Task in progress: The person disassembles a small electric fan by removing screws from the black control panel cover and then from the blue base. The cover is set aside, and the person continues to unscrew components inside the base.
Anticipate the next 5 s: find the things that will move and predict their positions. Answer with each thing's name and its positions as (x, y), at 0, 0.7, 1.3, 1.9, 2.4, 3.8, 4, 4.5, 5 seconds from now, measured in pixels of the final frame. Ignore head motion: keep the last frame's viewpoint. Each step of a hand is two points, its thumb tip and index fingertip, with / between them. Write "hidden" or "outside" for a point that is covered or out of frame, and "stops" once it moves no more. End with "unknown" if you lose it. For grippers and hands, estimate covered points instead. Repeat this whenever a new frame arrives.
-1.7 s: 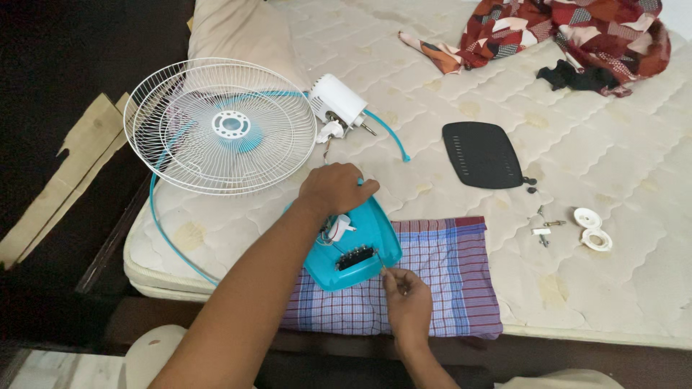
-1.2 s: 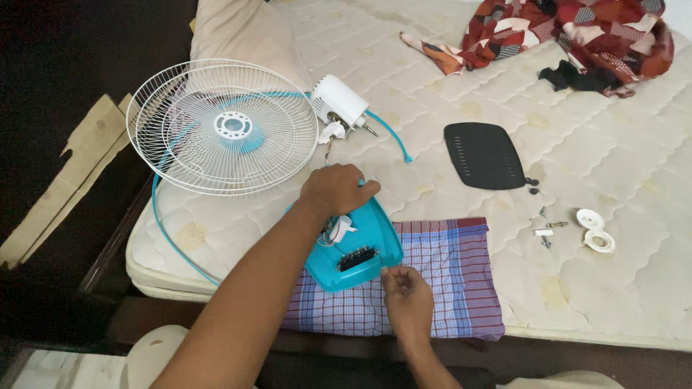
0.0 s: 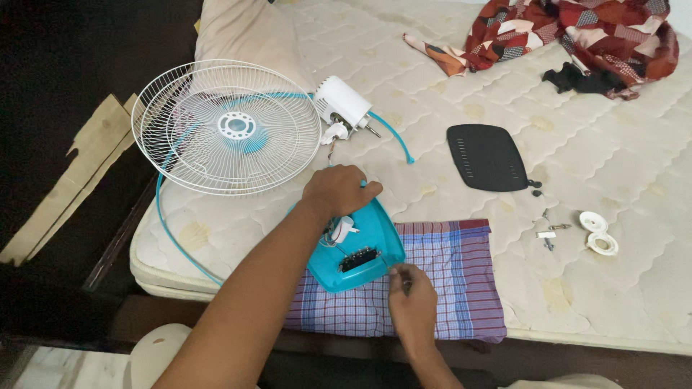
blue plastic fan base: (349, 237) (349, 236) (343, 232) (347, 225) (346, 226) (342, 226) stops
yellow-handled screwdriver: (398, 274) (393, 274) (414, 268) (403, 274) stops
left hand: (378, 188)/(358, 193) (377, 188)/(358, 196) (384, 196)/(376, 176) (357, 285)/(348, 273) (351, 286)/(347, 276) (347, 291)/(341, 279) (342, 295)/(341, 278) (335, 295)/(339, 282) (334, 294)/(335, 285)
right hand: (393, 269)/(395, 268) (388, 278)/(391, 265) (409, 262)/(405, 264) (393, 267)/(387, 272) stops

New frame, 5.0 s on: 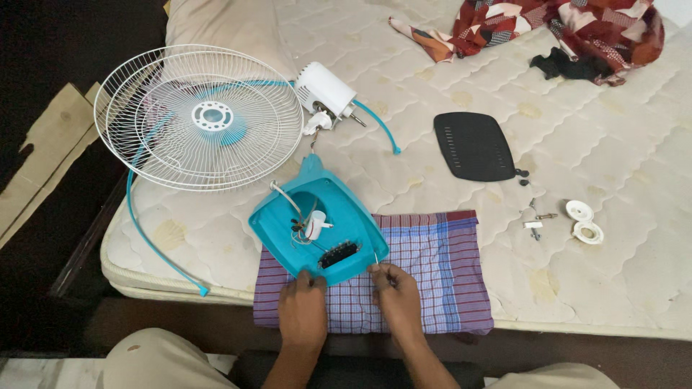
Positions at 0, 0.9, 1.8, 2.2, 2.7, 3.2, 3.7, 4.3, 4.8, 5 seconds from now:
yellow-handled screwdriver: (383, 271) (380, 271) (336, 304) (342, 300) (346, 297) (358, 281) stops
left hand: (316, 293)/(317, 284) (316, 288)/(319, 273) (316, 288)/(320, 272) (322, 288)/(324, 273) (327, 285)/(329, 275) (341, 282)/(338, 273) (341, 282)/(340, 281) (332, 287)/(324, 272) (332, 289)/(328, 286) (333, 288)/(329, 285)
right hand: (373, 266)/(365, 272) (372, 267)/(364, 270) (332, 314)/(327, 321) (334, 305)/(329, 313) (341, 306)/(333, 304) (355, 287)/(352, 291) (355, 288)/(351, 287) stops

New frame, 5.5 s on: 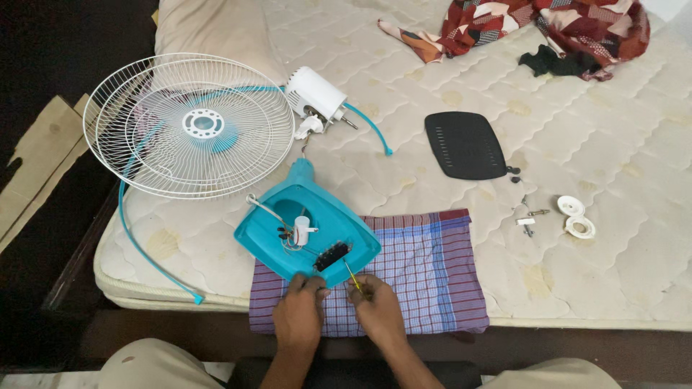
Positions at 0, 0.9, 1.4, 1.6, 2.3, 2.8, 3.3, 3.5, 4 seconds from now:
blue plastic fan base: (307, 229) (301, 229) (338, 217) (339, 217) (340, 217) (322, 222) stops
yellow-handled screwdriver: (355, 280) (347, 289) (350, 288) (351, 286) (340, 299) (373, 279) (372, 276) (374, 276) (394, 268)
left hand: (324, 289)/(323, 285) (296, 272)/(265, 267) (305, 270)/(290, 243) (304, 269)/(290, 241) (301, 262)/(290, 236) (301, 267)/(284, 249) (342, 281)/(336, 269) (353, 286)/(352, 254) (367, 285)/(361, 251)
right hand: (350, 288)/(349, 284) (343, 293)/(346, 293) (346, 294)/(345, 295) (352, 291)/(349, 289) (327, 297)/(325, 282) (365, 282)/(365, 268) (368, 280)/(369, 269) (370, 277)/(370, 266) (388, 270)/(390, 260)

